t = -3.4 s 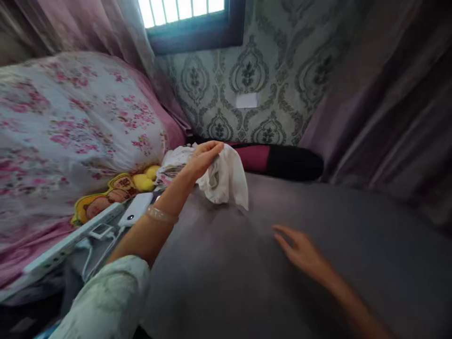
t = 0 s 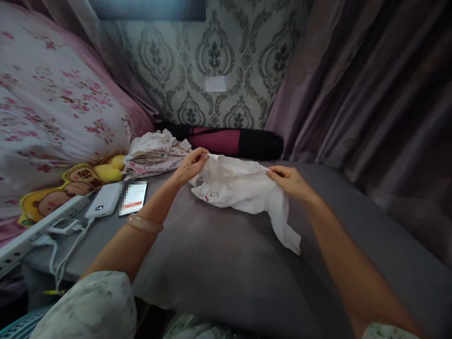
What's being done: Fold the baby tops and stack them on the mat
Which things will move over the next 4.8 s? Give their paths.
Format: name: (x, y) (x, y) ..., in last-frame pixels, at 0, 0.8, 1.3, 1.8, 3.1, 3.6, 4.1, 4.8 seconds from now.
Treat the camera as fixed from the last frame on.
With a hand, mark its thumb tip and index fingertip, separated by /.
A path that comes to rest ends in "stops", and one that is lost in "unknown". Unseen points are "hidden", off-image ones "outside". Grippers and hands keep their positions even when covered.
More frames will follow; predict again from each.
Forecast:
white baby top with bear pocket: (239, 186) (249, 150) (247, 147) (247, 162) (240, 229) (239, 216) (237, 204) (237, 205)
left hand: (210, 157)/(211, 158) (213, 111)/(213, 112) (222, 120)/(220, 122) (220, 120)/(221, 123) unknown
right hand: (266, 172)/(262, 174) (304, 116)/(297, 122) (288, 124)/(285, 133) (288, 120)/(283, 128) (260, 186)/(260, 191) (259, 182)/(260, 184) (256, 174)/(256, 176) (251, 173)/(251, 173)

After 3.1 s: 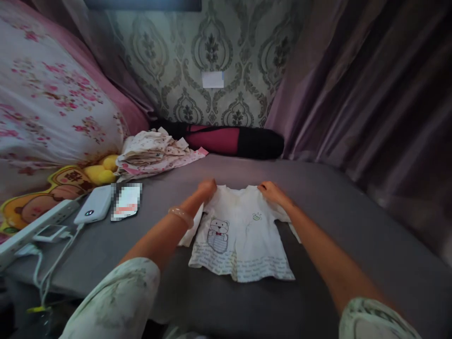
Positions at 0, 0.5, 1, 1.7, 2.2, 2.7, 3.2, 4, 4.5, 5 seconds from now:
white baby top with bear pocket: (239, 233) (238, 219) (235, 206) (236, 206) (236, 201) stops
right hand: (259, 187)/(260, 192) (259, 183)/(260, 185) (255, 174)/(256, 176) (250, 173)/(251, 173) (276, 179)/(274, 180) (287, 206)/(289, 202) (302, 196)/(294, 194) (297, 196)/(299, 195) unknown

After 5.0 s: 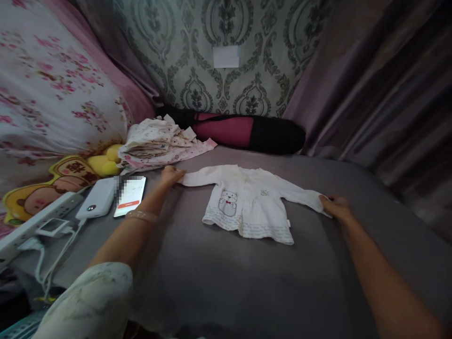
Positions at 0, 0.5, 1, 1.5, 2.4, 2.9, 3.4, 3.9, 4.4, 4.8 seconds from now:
left hand: (186, 170)/(182, 173) (181, 169)/(176, 170) (217, 166)/(216, 168) (218, 167)/(216, 167) (211, 220)/(204, 204) (209, 216)/(209, 208) (199, 218)/(204, 212) (230, 232)/(239, 227) (239, 239)/(240, 236) (233, 196)/(233, 186)
right hand: (320, 196)/(322, 199) (322, 198)/(325, 201) (274, 175)/(271, 175) (274, 174)/(273, 174) (285, 242)/(283, 219) (284, 236)/(283, 225) (295, 239)/(287, 227) (258, 237)/(249, 234) (250, 234)/(246, 231) (258, 203)/(258, 192)

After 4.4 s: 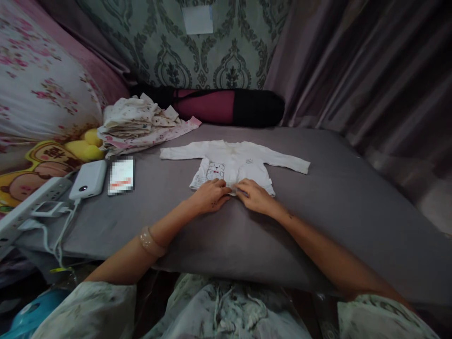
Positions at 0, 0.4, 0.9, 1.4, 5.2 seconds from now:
left hand: (228, 196)/(229, 195) (221, 166)/(221, 158) (225, 167)/(219, 157) (228, 170)/(223, 164) (222, 143)/(224, 139)
right hand: (237, 191)/(234, 190) (244, 168)/(243, 160) (241, 173)/(241, 163) (240, 178)/(238, 170) (242, 133)/(238, 139)

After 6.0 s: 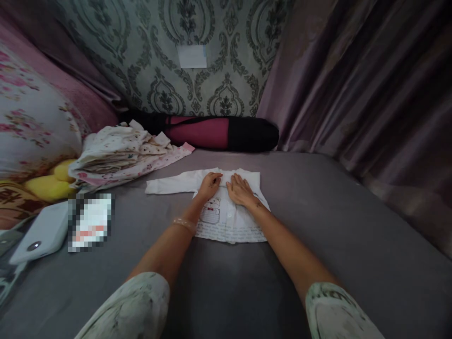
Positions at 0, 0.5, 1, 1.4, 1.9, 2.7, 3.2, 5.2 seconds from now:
left hand: (219, 179)/(223, 175) (217, 179)/(222, 175) (223, 178)/(225, 172) (227, 184)/(227, 176) (228, 183)/(225, 174) (198, 176)/(196, 169) (153, 181)/(150, 180) (206, 149)/(215, 157)
right hand: (227, 183)/(232, 177) (245, 181)/(251, 175) (245, 179)/(249, 171) (243, 180)/(245, 172) (234, 177)/(239, 170) (216, 180)/(220, 171) (211, 178)/(215, 171) (239, 162)/(226, 168)

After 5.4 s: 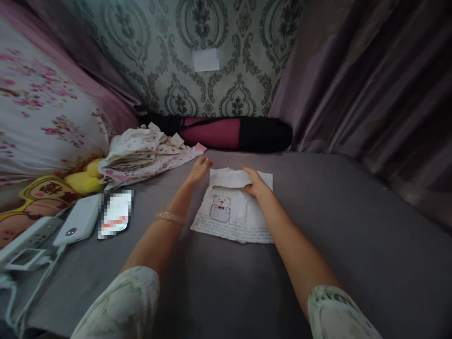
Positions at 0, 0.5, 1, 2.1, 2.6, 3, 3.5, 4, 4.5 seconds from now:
left hand: (209, 159)/(212, 158) (221, 181)/(219, 173) (225, 178)/(221, 170) (236, 181)/(233, 172) (233, 178)/(229, 169) (228, 180)/(224, 172) (225, 203)/(227, 195) (217, 217)/(220, 200) (223, 224)/(227, 208)
right hand: (242, 167)/(236, 170) (250, 177)/(251, 177) (256, 177)/(254, 174) (242, 180)/(241, 173) (246, 177)/(245, 171) (250, 179)/(251, 172) (245, 206)/(245, 193) (260, 219)/(259, 203) (255, 228)/(251, 211)

